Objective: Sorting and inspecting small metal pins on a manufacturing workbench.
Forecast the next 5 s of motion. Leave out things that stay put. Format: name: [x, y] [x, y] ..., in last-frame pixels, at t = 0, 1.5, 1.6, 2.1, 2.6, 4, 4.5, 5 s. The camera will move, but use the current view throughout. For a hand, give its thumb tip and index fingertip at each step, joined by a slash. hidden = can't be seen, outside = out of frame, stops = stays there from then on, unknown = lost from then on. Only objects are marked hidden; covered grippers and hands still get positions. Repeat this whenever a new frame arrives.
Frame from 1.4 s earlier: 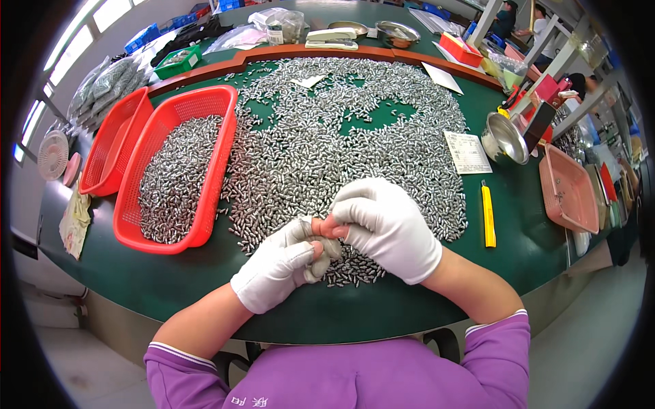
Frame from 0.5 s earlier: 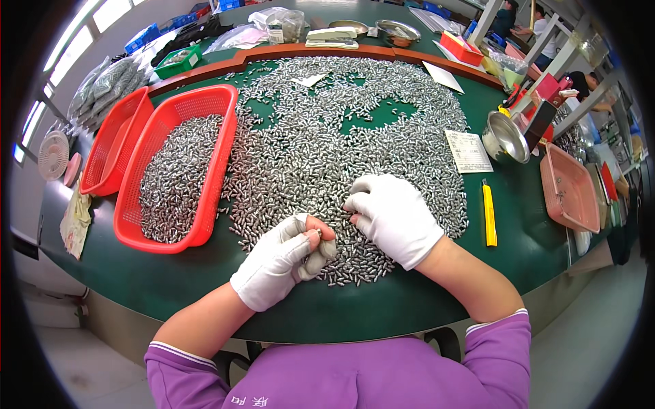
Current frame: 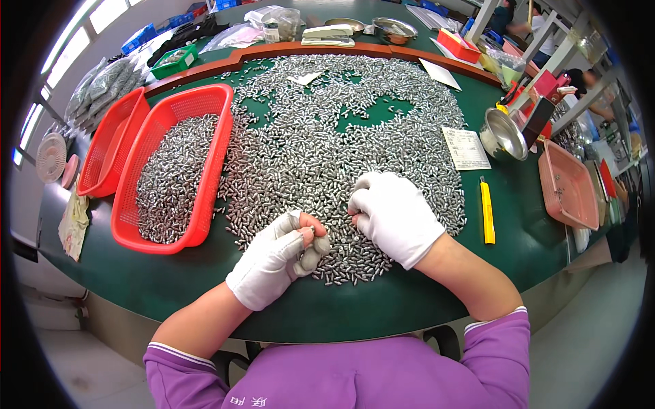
right hand: [356, 216]/[359, 211] [346, 219]/[348, 211] [348, 219]/[350, 211] [343, 223]/[349, 215] [334, 235]/[334, 223] [346, 220]/[339, 207] [344, 222]/[346, 216] [342, 219]/[344, 211]

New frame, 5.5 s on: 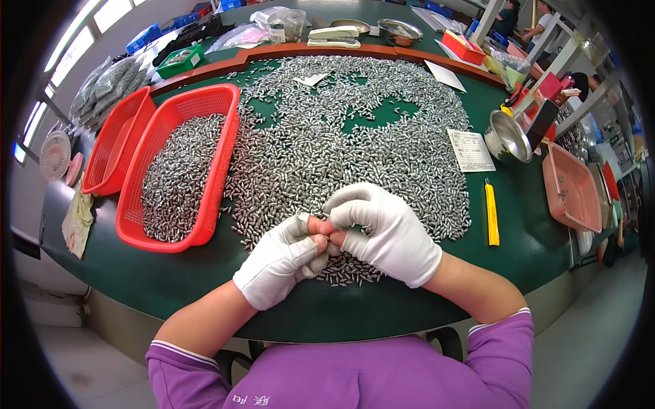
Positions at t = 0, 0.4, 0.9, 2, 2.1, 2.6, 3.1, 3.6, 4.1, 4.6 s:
left hand: [321, 238]/[325, 230] [313, 228]/[319, 231] [319, 234]/[322, 228] [286, 201]/[303, 200] [287, 200]/[304, 199] [288, 203]/[307, 202] [309, 219]/[313, 215] [306, 217]/[311, 216] [301, 217]/[310, 217] [296, 216]/[306, 209]
right hand: [333, 237]/[331, 223] [361, 208]/[364, 200] [359, 211]/[366, 205] [340, 199]/[339, 195] [344, 200]/[339, 191] [349, 198]/[350, 193] [325, 215]/[325, 206] [347, 199]/[346, 188] [343, 189]/[345, 181] [337, 198]/[338, 191]

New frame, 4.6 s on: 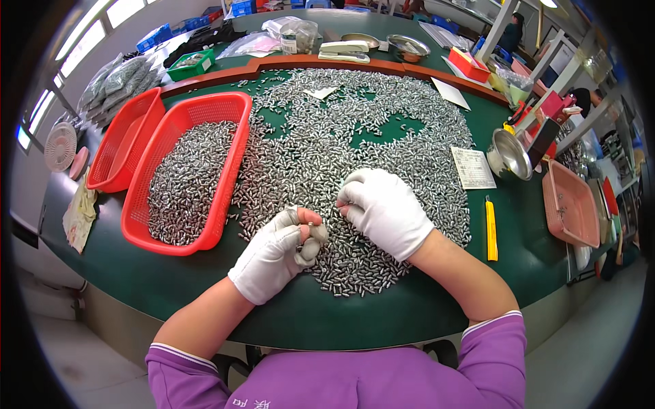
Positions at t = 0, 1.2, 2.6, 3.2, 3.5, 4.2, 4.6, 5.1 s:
right hand: [344, 211]/[345, 204] [349, 218]/[353, 214] [331, 227]/[328, 218] [346, 220]/[349, 212] [345, 214]/[350, 209] [331, 235]/[330, 221] [346, 220]/[349, 213] [338, 218]/[340, 208]

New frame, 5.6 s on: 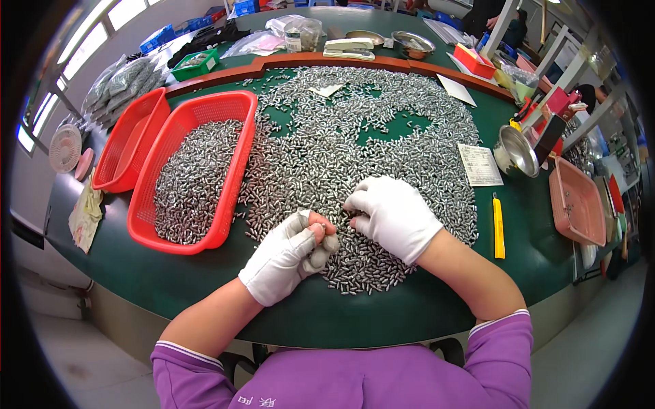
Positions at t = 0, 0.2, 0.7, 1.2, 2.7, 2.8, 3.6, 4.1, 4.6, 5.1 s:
small silver metal pin: hidden hidden hidden hidden hidden hidden hidden [332, 216] [320, 225] [316, 222]
left hand: [318, 225]/[326, 228] [316, 224]/[326, 228] [322, 233]/[331, 225] [327, 238]/[325, 229] [319, 232]/[328, 231] [319, 233]/[327, 230] [323, 231]/[327, 230] [321, 230]/[328, 224] [314, 226]/[319, 226] [306, 217]/[323, 232]
right hand: [354, 219]/[353, 209] [352, 218]/[355, 211] [337, 226]/[338, 218] [363, 202]/[356, 193] [361, 208]/[363, 206] [359, 207]/[361, 204] [350, 217]/[344, 201] [339, 222]/[337, 212] [335, 223]/[320, 194] [349, 216]/[351, 213]

